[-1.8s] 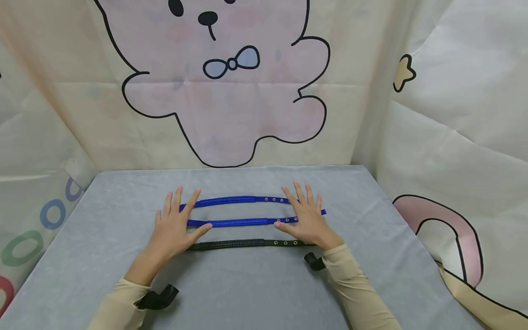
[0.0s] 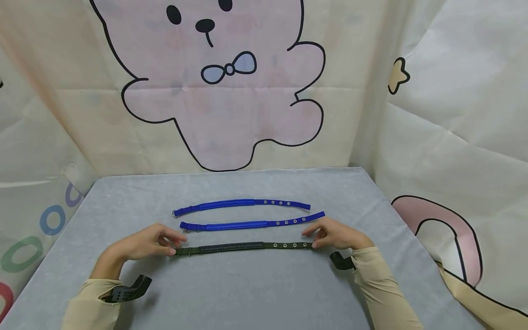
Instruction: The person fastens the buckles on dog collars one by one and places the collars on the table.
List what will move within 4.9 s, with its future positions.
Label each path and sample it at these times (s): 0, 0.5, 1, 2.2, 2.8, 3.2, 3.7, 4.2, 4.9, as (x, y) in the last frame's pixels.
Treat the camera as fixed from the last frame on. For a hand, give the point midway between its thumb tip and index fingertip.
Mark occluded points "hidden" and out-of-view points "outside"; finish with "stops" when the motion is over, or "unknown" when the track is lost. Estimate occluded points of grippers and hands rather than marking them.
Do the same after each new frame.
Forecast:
left hand: (185, 249) (182, 258) (183, 249) (187, 229) (198, 226) (208, 221) (213, 215) (220, 220) (229, 226)
right hand: (311, 243) (315, 247) (315, 239) (304, 211) (286, 216) (277, 212) (274, 217) (269, 225) (260, 233)

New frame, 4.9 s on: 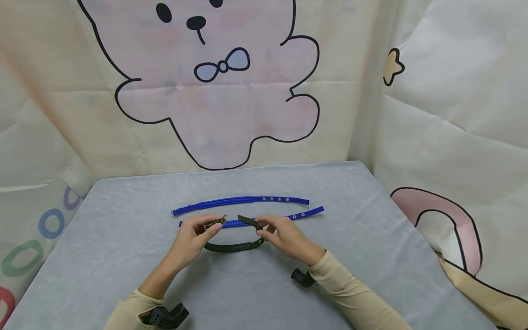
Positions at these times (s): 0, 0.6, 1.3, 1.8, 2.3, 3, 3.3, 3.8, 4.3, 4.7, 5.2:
dark green dog collar: (235, 247) (236, 247) (234, 261) (232, 263) (235, 263) (233, 264) (232, 261) (230, 269) (231, 267) (232, 267) (233, 262)
left hand: (226, 223) (231, 228) (237, 233) (238, 236) (244, 246) (242, 241) (239, 239) (240, 239) (239, 238) stops
right hand: (258, 230) (254, 235) (249, 235) (246, 236) (243, 242) (248, 237) (252, 236) (254, 234) (253, 234) (251, 231) (249, 230)

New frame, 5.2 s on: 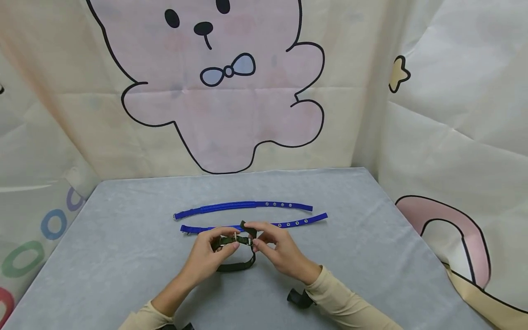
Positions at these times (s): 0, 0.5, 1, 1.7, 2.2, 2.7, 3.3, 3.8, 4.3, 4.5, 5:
left hand: (243, 239) (242, 238) (244, 238) (242, 237) (243, 242) (248, 246) stops
right hand: (252, 235) (252, 237) (250, 240) (252, 236) (248, 241) (246, 246) (246, 249) (248, 244) (248, 245) (247, 244) (252, 236)

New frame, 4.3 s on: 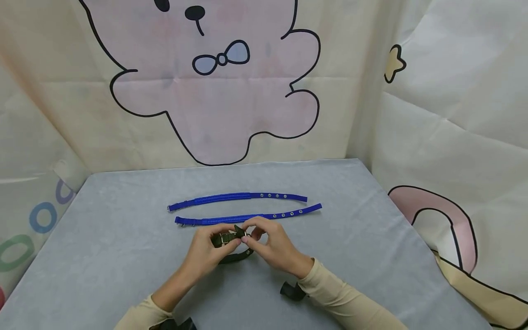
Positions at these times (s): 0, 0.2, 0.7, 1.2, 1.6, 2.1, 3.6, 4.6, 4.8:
right hand: (243, 237) (243, 236) (247, 228) (252, 221) (253, 221) (253, 220) (247, 228) (246, 232) (246, 233)

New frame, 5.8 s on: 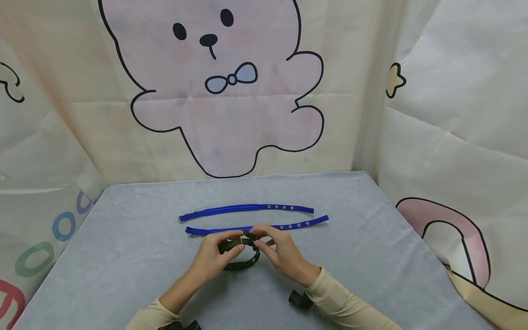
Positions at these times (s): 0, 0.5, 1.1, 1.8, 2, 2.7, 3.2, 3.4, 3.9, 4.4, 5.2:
left hand: (249, 241) (249, 244) (246, 242) (247, 242) (247, 241) (247, 240) (242, 233) (242, 235) (231, 239) (233, 237) (228, 232)
right hand: (254, 238) (252, 241) (253, 241) (253, 241) (252, 242) (251, 245) (250, 242) (252, 242) (258, 236) (262, 230) (257, 229)

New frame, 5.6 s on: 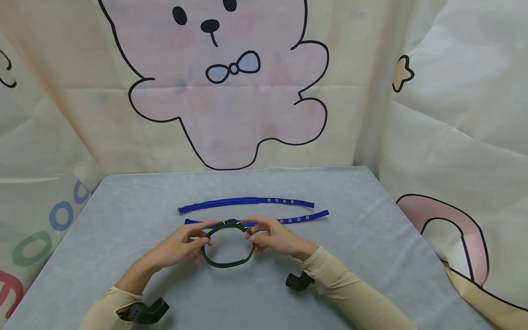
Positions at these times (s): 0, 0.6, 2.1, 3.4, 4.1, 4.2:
dark green dog collar: (228, 265) (208, 272) (148, 279) stops
left hand: (218, 232) (196, 239) (137, 251) (128, 239) (154, 225) (159, 224)
right hand: (247, 231) (228, 237) (170, 249) (183, 236) (231, 226) (235, 226)

